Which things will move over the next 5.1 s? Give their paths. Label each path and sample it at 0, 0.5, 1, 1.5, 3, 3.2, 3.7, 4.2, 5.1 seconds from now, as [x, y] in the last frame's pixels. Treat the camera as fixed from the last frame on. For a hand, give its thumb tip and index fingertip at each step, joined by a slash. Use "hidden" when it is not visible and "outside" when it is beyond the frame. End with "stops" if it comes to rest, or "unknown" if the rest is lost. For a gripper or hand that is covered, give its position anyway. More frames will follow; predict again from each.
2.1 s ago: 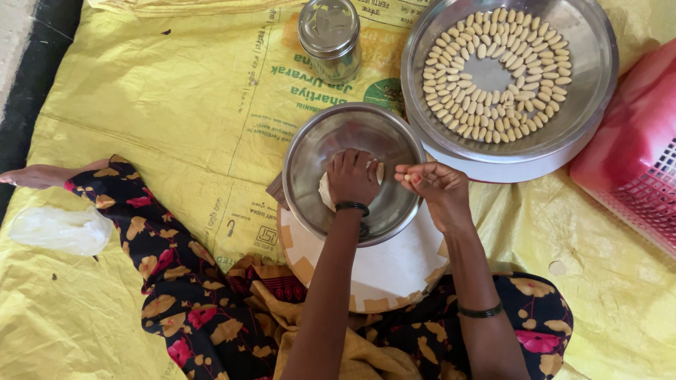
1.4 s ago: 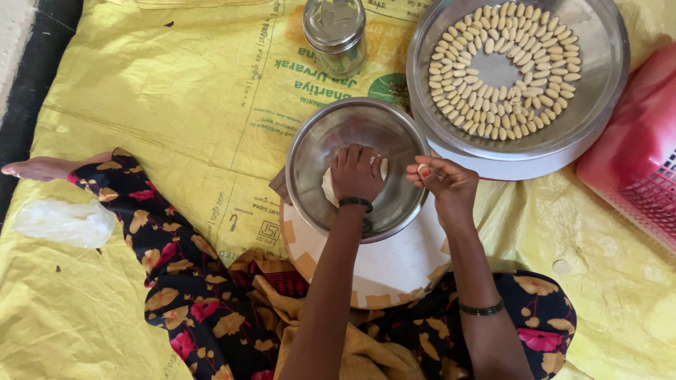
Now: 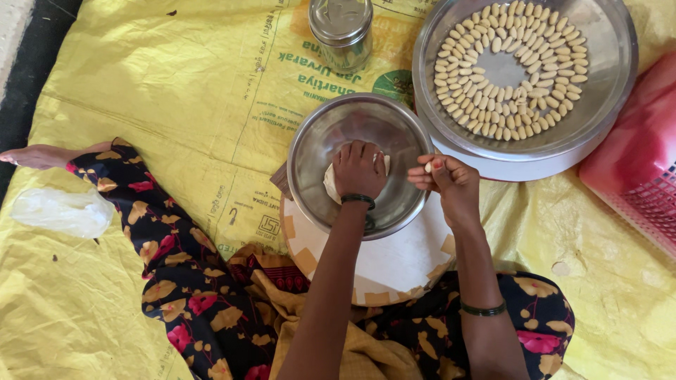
steel mixing bowl: [360, 166] [360, 166] [360, 166] [360, 166] [347, 129] stops
flattened lump of dough: [342, 179] [341, 180] [342, 180] [359, 168] [328, 134] [342, 139] stops
ridged wooden board: [281, 179] [281, 179] [281, 179] hidden [352, 147] [378, 211] [386, 232] [399, 207] [450, 181]
small dough piece: [429, 167] [430, 166] hidden hidden hidden hidden hidden [456, 165] hidden
left hand: [380, 156]/[376, 151] [379, 156]/[374, 151] [379, 156]/[374, 151] [291, 130]/[289, 120] [315, 158]/[311, 178] [347, 200]/[339, 212] [361, 222]/[351, 236] [380, 211]/[367, 212] [427, 206]/[422, 198]
right hand: [435, 160]/[421, 162] [433, 165]/[429, 165] [427, 170]/[425, 161] [459, 145]/[452, 149] [399, 161]/[403, 171] [439, 161]/[436, 161] [424, 174]/[426, 164] [454, 172]/[452, 158] [484, 174]/[481, 173]

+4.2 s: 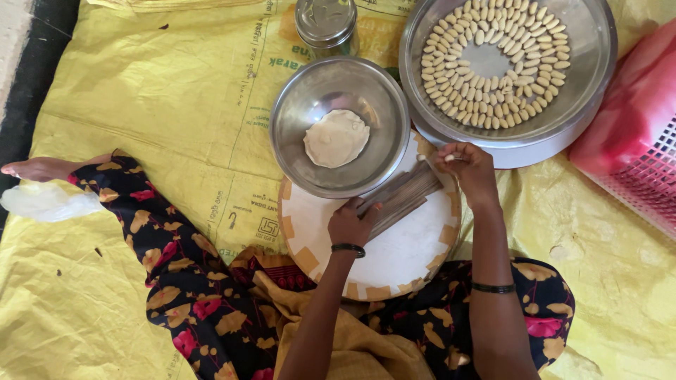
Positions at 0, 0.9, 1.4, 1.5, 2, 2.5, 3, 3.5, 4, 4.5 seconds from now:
ridged wooden board: [397, 201] [444, 170] [442, 173] [438, 187] [426, 195] [429, 187] [432, 183] [435, 182] [430, 176] [431, 173]
small dough piece: [449, 157] hidden hidden hidden [497, 152] hidden hidden hidden hidden [437, 175]
left hand: [378, 205]/[366, 208] [423, 195]/[418, 189] [444, 207]/[425, 183] [428, 194]/[405, 169] [403, 212]/[398, 205] [405, 213]/[394, 203] [429, 192]/[420, 172] [441, 215]/[417, 178] [430, 205]/[411, 171] [429, 208]/[410, 173]
right hand: [447, 163]/[445, 151] [476, 163]/[473, 162] [458, 185]/[460, 178] [462, 194]/[463, 185] [494, 156]/[490, 142] [474, 161]/[479, 172] [465, 160]/[470, 167] [464, 162]/[469, 170] [459, 165]/[459, 160] [433, 177]/[435, 166]

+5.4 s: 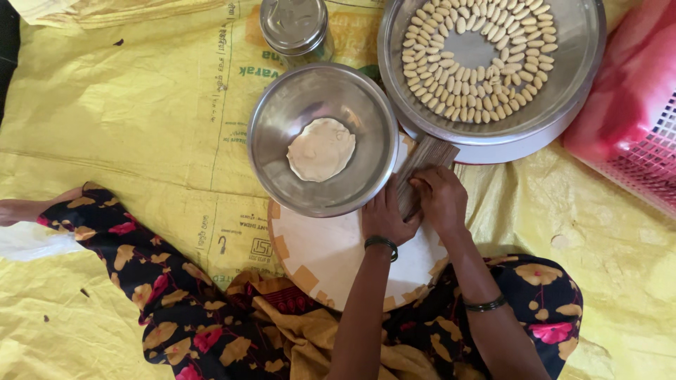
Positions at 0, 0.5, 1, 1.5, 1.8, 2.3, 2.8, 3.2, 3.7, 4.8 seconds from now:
small dough piece: hidden hidden hidden hidden hidden [422, 172] [425, 166] [430, 160] hidden hidden
right hand: [415, 179]/[416, 174] [412, 180]/[426, 177] [415, 172]/[431, 172] [418, 171]/[430, 171] [424, 169]/[431, 170] [419, 164]/[438, 163] [423, 161]/[442, 160] [431, 152]/[446, 156] [425, 169]/[431, 152] [458, 51]/[462, 47]

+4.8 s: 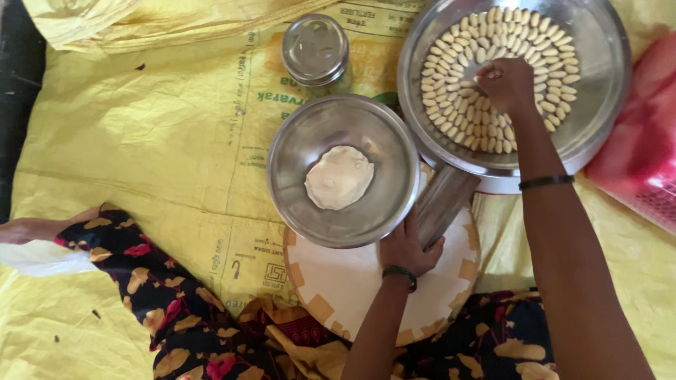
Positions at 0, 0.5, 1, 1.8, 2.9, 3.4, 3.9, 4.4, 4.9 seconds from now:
ridged wooden board: [441, 205] [442, 206] [443, 207] [433, 204] [435, 211] [432, 206] [427, 207] [428, 204] [425, 199]
left hand: [442, 243]/[409, 202] [442, 243]/[409, 203] [443, 244]/[410, 204] [439, 239]/[404, 200] [438, 242]/[407, 201] [435, 241]/[402, 203] [433, 239]/[403, 204] [435, 237]/[401, 200] [430, 230]/[395, 195]
right hand: [478, 79]/[481, 75] [473, 75]/[473, 70] [478, 76]/[472, 70] [450, 159]/[446, 153] [453, 238]/[458, 236] [456, 234]/[462, 226] [448, 232]/[450, 225] [435, 214]/[438, 204] [430, 212]/[429, 206]

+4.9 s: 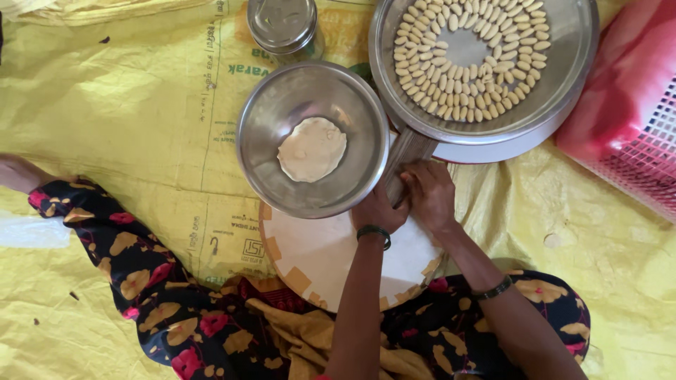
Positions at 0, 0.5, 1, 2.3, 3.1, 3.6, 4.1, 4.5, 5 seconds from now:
ridged wooden board: [402, 167] [410, 166] [413, 165] [415, 169] [413, 171] [412, 170] [416, 166] stops
small dough piece: hidden hidden hidden hidden [426, 162] [431, 155] [445, 140] hidden hidden
left hand: [407, 198]/[374, 163] [407, 204]/[380, 164] [404, 205]/[383, 163] stops
right hand: [406, 174]/[405, 168] [405, 177]/[408, 173] [402, 177]/[405, 173] [413, 166]/[432, 168] [425, 156]/[446, 158] [436, 152]/[441, 145] [440, 148]/[442, 135] [460, 34]/[463, 30] [454, 27]/[446, 22]

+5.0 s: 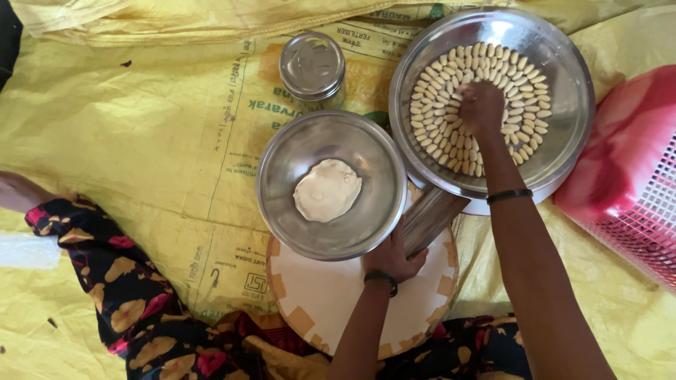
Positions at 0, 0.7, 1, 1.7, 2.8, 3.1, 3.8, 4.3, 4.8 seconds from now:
ridged wooden board: [429, 218] [432, 217] [433, 216] [439, 215] [440, 213] [441, 213] [420, 226] stops
small dough piece: hidden hidden hidden hidden hidden [359, 187] [446, 215] [453, 206] [452, 199]
right hand: [467, 91]/[459, 86] [344, 188]/[349, 177] [348, 184]/[350, 178] [358, 195]/[349, 175] [356, 189]/[361, 178] [366, 186]/[359, 183] [449, 214]/[450, 200] [444, 209]/[444, 197] [466, 202]/[453, 194]

